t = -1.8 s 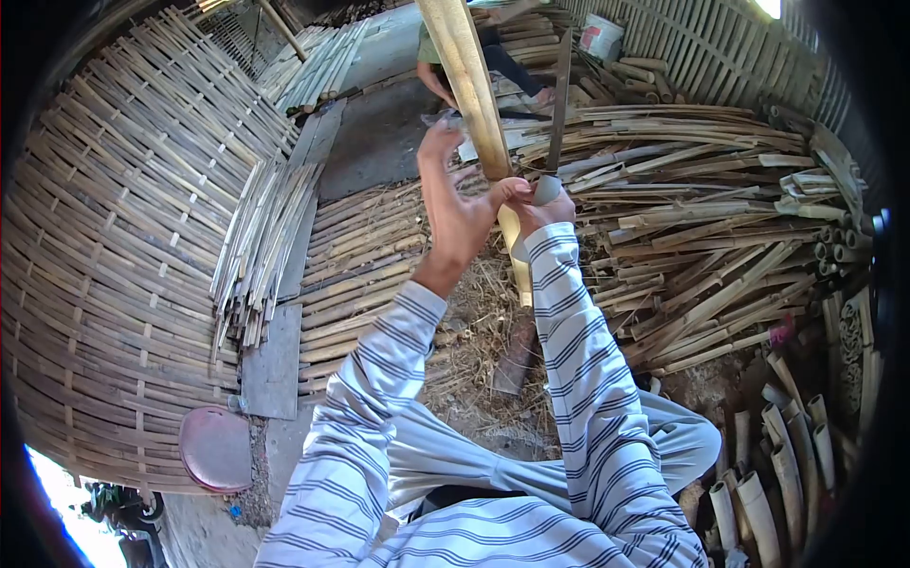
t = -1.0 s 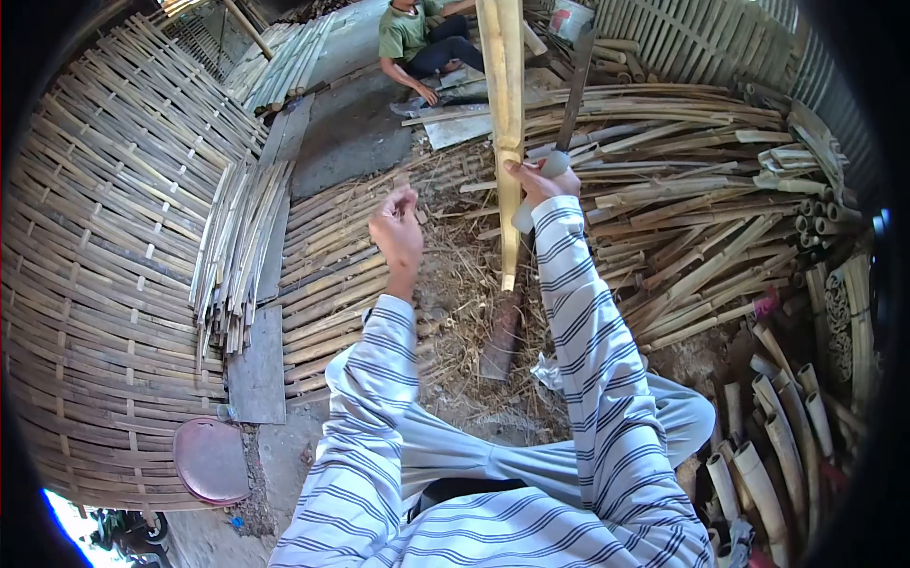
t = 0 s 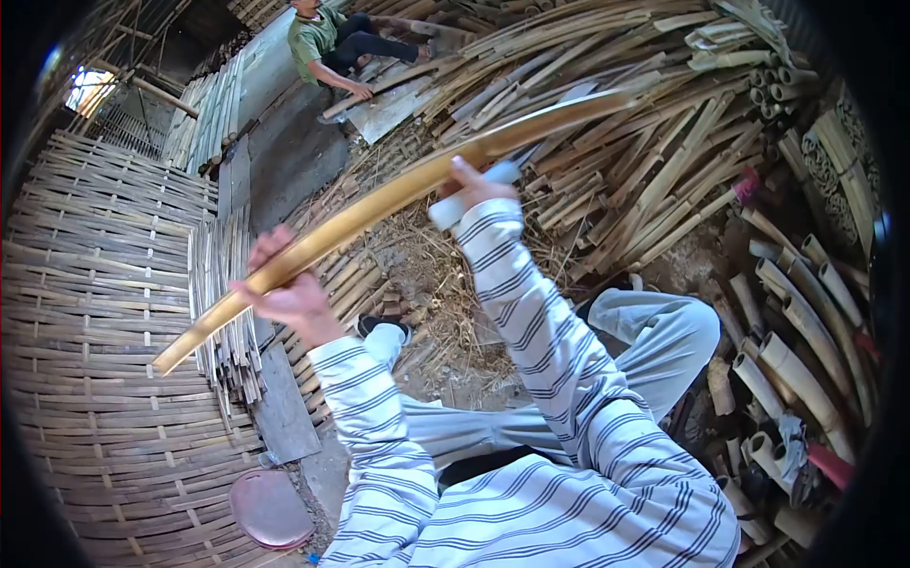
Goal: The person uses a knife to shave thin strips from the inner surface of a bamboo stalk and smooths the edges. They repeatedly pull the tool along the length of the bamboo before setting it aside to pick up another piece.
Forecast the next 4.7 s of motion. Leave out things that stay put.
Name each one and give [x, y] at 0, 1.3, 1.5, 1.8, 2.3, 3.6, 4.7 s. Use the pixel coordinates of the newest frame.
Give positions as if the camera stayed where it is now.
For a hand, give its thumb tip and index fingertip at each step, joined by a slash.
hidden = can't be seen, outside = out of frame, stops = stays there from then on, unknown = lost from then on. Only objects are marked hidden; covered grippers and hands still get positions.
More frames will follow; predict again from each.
split bamboo slat: [391, 196] [318, 247] [319, 253] [322, 254] [325, 257] [324, 269] [339, 269]
long knife with grey handle: [500, 173] [456, 271] [445, 274] [445, 274] [443, 269] [402, 264] [457, 276]
left hand: [232, 277]/[261, 274] [311, 221]/[326, 244] [307, 227]/[325, 253] [312, 229]/[330, 253] [313, 234]/[333, 258] [301, 252]/[322, 270] [308, 253]/[327, 262]
right hand: [457, 162]/[458, 173] [461, 289]/[470, 301] [448, 286]/[458, 292] [451, 285]/[464, 294] [452, 285]/[468, 291] [432, 315]/[437, 294] [454, 315]/[463, 300]

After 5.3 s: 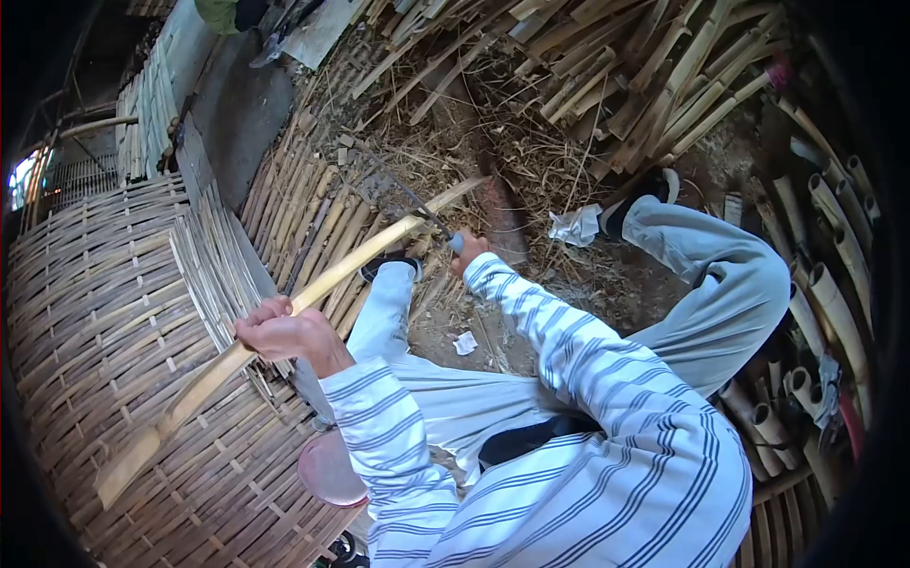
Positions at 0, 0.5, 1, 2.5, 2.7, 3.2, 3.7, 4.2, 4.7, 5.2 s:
split bamboo slat: [284, 314] [297, 329] [297, 314] [298, 273] [301, 288] [296, 281] [279, 292] [281, 308] [280, 312] [272, 306]
long knife with grey handle: [425, 213] [460, 212] [427, 195] [480, 212] [434, 200] [498, 202] [499, 167] [418, 226] [388, 225] [371, 223]
left hand: [240, 322]/[263, 330] [251, 343]/[279, 349] [249, 331]/[270, 338] [234, 293]/[258, 298] [237, 306]/[259, 312] [235, 299]/[251, 304] [222, 305]/[251, 318] [229, 306]/[264, 325] [235, 306]/[270, 326] [228, 299]/[267, 319]
right hand: [457, 263]/[458, 239] [466, 253]/[473, 233] [468, 246]/[471, 225] [492, 250]/[497, 234] [474, 248]/[477, 230] [499, 238]/[509, 226] [504, 205]/[512, 210] [429, 246]/[442, 243] [424, 254]/[441, 251] [410, 267]/[425, 261]

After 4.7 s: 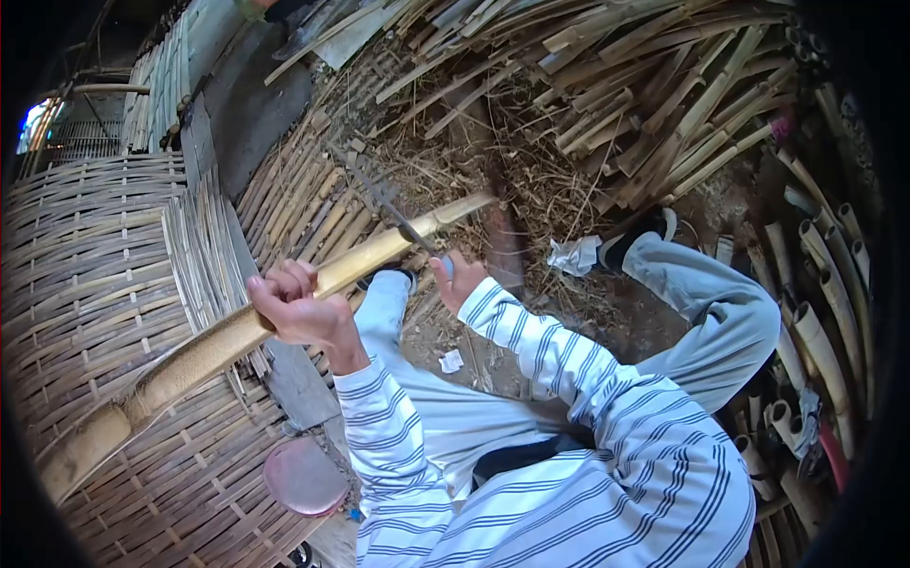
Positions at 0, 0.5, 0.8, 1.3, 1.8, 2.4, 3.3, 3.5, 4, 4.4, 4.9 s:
split bamboo slat: [299, 294] [292, 286] [296, 294] [302, 291] [312, 292] [311, 300] [307, 294] [312, 289] [307, 286] [332, 272] [338, 275]
long knife with grey handle: [404, 229] [393, 222] [371, 231] [359, 234] [417, 229] [382, 235] [424, 214] [425, 218] [472, 220] [452, 207] [463, 209]
left hand: [250, 280]/[284, 308] [246, 270]/[284, 298] [250, 287]/[281, 312] [249, 285]/[294, 296] [259, 291]/[300, 296] [256, 300]/[296, 312] [246, 292]/[286, 311] [251, 287]/[295, 307] [249, 281]/[285, 305] [265, 263]/[305, 291] [271, 260]/[304, 292]
right hand: [437, 262]/[452, 262] [427, 270]/[441, 267] [419, 281]/[433, 275] [405, 294]/[425, 287] [442, 276]/[456, 274] [427, 276]/[445, 276] [447, 255]/[462, 258] [455, 253]/[470, 255] [483, 241]/[490, 250] [463, 235]/[475, 240] [470, 236]/[481, 245]

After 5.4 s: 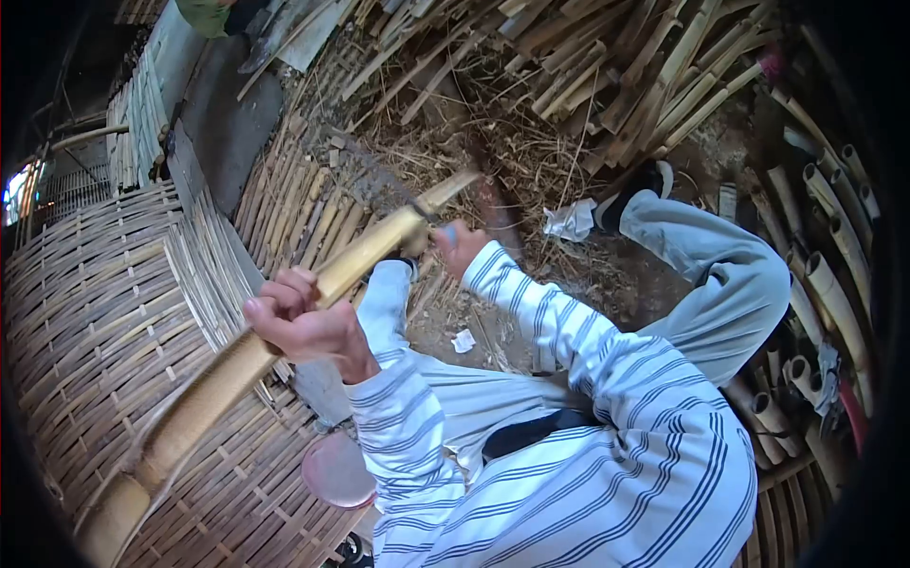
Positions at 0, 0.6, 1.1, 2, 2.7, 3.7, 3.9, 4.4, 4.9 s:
split bamboo slat: [313, 298] [301, 274] [226, 280] [91, 279] [90, 361] [207, 236] [230, 244] [251, 239] [268, 237]
long knife with grey handle: [421, 212] [467, 193] [426, 136] [376, 76] [112, 205] [244, 206] [416, 182] [384, 180] [424, 173]
left hand: [246, 305]/[287, 326] [223, 294]/[264, 306] [197, 270]/[232, 253] unknown
right hand: [438, 232]/[453, 231] [483, 205]/[492, 218] [463, 179]/[468, 200] [431, 187]/[455, 199] [207, 276]/[308, 249] [331, 269]/[350, 256] [436, 226]/[447, 222] [421, 216]/[441, 216] [445, 208]/[458, 207]

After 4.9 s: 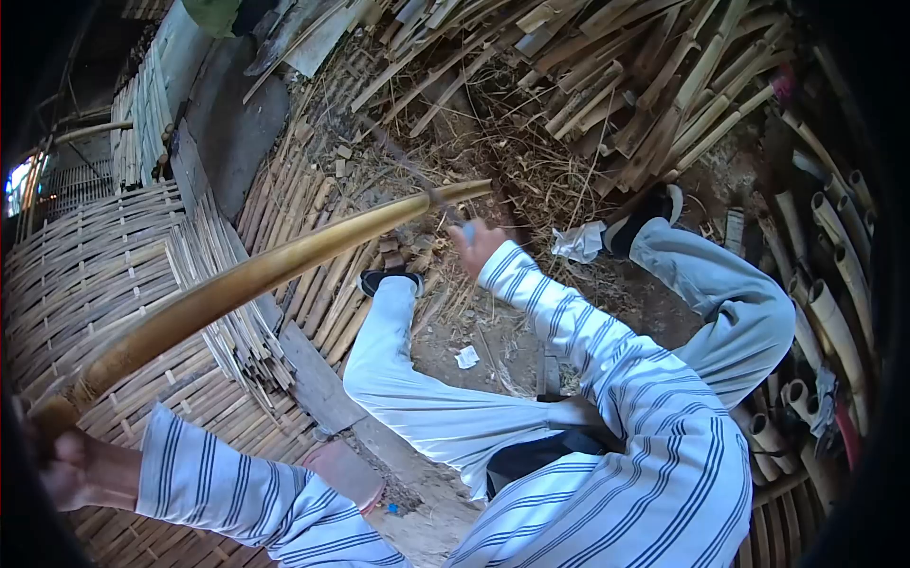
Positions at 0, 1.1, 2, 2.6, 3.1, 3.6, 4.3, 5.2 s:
split bamboo slat: [277, 266] [50, 274] [39, 319] [540, 54] [732, 38] [765, 136] [731, 159] [749, 125]
long knife with grey handle: [437, 197] [308, 45] [299, 40] hidden hidden hidden hidden [853, 159]
right hand: [458, 234]/[470, 233] [303, 193]/[355, 151] [314, 199]/[361, 165] outside unknown

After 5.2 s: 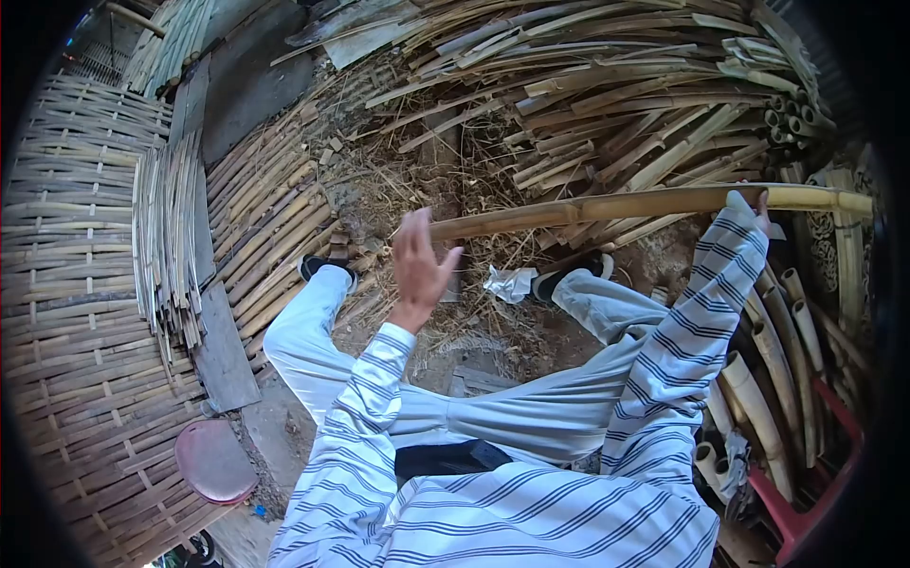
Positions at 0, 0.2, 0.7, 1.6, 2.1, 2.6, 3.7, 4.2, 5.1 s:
split bamboo slat: [682, 200] [671, 189] [458, 119] [307, 393] [326, 387] [339, 381] [332, 388] [286, 279] [286, 279]
long knife with grey handle: [775, 230] [763, 216] [746, 196] [708, 158] [669, 161] [647, 176] [616, 186] [679, 124] [799, 237]
left hand: [461, 252]/[428, 213] [514, 242]/[498, 192] [315, 206]/[305, 175] [315, 412]/[304, 410] [329, 411]/[324, 408] [344, 405]/[341, 402] [335, 406]/[327, 405] [241, 338]/[248, 339] [601, 96]/[594, 73]
right hand: [764, 192]/[741, 183] [753, 179]/[729, 174] [734, 188]/[721, 182] [692, 139]/[683, 136] [651, 152]/[645, 149] [629, 187]/[627, 183] [600, 218]/[603, 212] [630, 167]/[642, 175] [752, 237]/[755, 249]

